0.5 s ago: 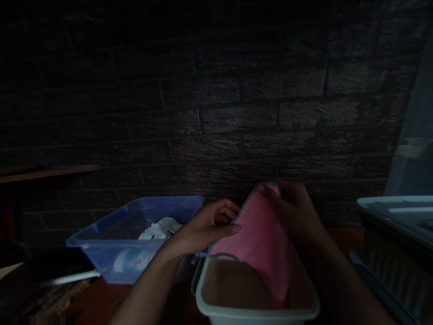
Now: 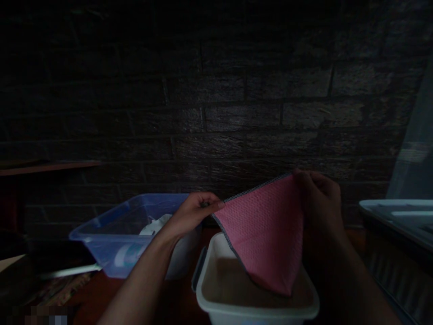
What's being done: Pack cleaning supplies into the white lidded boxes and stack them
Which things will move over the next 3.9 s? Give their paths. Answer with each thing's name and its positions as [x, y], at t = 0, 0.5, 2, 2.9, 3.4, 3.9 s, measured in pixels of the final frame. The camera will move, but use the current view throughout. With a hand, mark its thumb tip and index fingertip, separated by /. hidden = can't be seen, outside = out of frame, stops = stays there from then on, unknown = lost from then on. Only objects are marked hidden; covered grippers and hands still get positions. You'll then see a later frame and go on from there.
pink cloth with grey trim: [265, 227] [246, 209] [240, 209] [243, 210] [245, 220] [260, 221]
left hand: [225, 205]/[225, 210] [198, 182]/[195, 178] [187, 175]/[184, 177] [194, 177]/[194, 180] [198, 184]/[194, 174] [216, 192]/[221, 185]
right hand: [297, 171]/[294, 184] [289, 174]/[287, 181] [291, 170]/[289, 183] [292, 170]/[291, 185] [292, 176]/[290, 185] [289, 173]/[286, 182]

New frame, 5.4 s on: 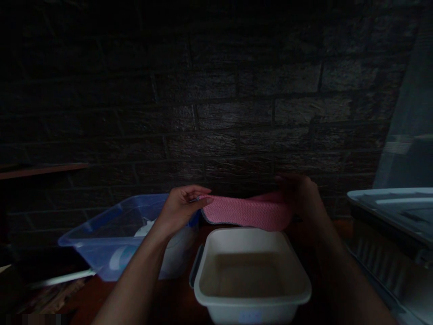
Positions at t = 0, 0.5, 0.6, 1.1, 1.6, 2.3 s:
pink cloth with grey trim: [247, 211] [238, 200] [237, 198] [233, 200] [237, 197] [244, 217]
left hand: [213, 199]/[212, 191] [205, 194]/[204, 192] [204, 192]/[202, 190] [199, 185]/[200, 188] [201, 187]/[200, 190] [200, 217]/[201, 211]
right hand: [277, 178]/[276, 178] [271, 183]/[270, 171] [271, 183]/[271, 174] [276, 177]/[274, 173] [279, 177]/[280, 180] [289, 216]/[284, 211]

